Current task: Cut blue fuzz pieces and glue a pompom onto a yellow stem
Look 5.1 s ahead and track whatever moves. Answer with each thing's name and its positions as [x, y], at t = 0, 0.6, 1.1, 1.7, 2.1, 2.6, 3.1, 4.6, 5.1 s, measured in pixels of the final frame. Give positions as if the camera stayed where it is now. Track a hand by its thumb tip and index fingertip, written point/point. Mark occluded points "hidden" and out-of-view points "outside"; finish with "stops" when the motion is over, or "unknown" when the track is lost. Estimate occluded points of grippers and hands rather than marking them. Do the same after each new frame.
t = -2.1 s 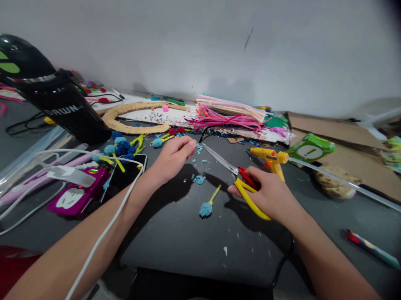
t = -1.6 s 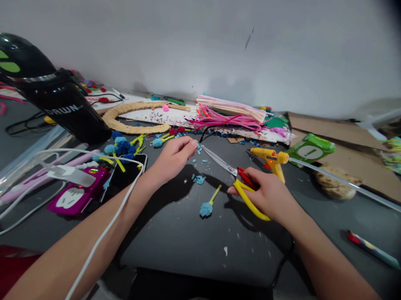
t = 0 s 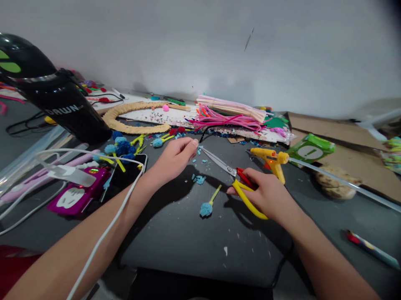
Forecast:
scissors with yellow and red handles: [234, 172] [235, 172] [234, 173] [235, 173] [234, 173] [235, 172] [234, 173] [238, 163] [244, 157]
left hand: [199, 142]/[191, 157] [198, 141]/[192, 156] [200, 142]/[195, 156] [200, 142]/[194, 157] [200, 142]/[194, 157] [200, 142]/[196, 156] [200, 143]/[196, 156] [192, 169]/[189, 172] [194, 161]/[199, 159]
right hand: [230, 189]/[246, 188] [231, 189]/[249, 189] [230, 188]/[246, 189] [230, 191]/[250, 189] [230, 188]/[246, 189] [231, 190]/[250, 189] [230, 188]/[247, 190] [234, 175]/[242, 175] [234, 169]/[243, 165]

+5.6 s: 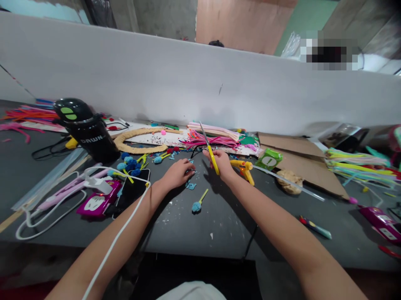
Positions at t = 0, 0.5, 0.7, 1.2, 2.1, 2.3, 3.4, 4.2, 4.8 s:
scissors with yellow and red handles: [211, 153] [207, 152] [211, 155] [211, 159] [207, 167] stops
left hand: [194, 173]/[195, 172] [193, 169]/[193, 171] [191, 166]/[191, 168] [190, 167]/[190, 166] [183, 152]/[180, 161] stops
right hand: [204, 151]/[205, 154] [203, 151]/[204, 149] [205, 160]/[209, 159] [207, 165]/[213, 164] [206, 178]/[211, 171] stops

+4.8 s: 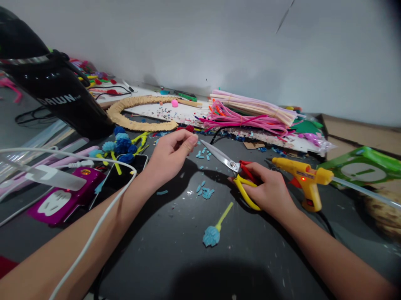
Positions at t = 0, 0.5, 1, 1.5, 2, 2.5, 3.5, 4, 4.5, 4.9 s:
left hand: [198, 138]/[194, 149] [196, 137]/[189, 153] [198, 138]/[189, 155] [196, 138]/[188, 156] [197, 138]/[189, 156] [197, 139]/[189, 157] [197, 137]/[190, 153] [197, 138]/[191, 153] [197, 138]/[189, 155] [196, 136]/[187, 157]

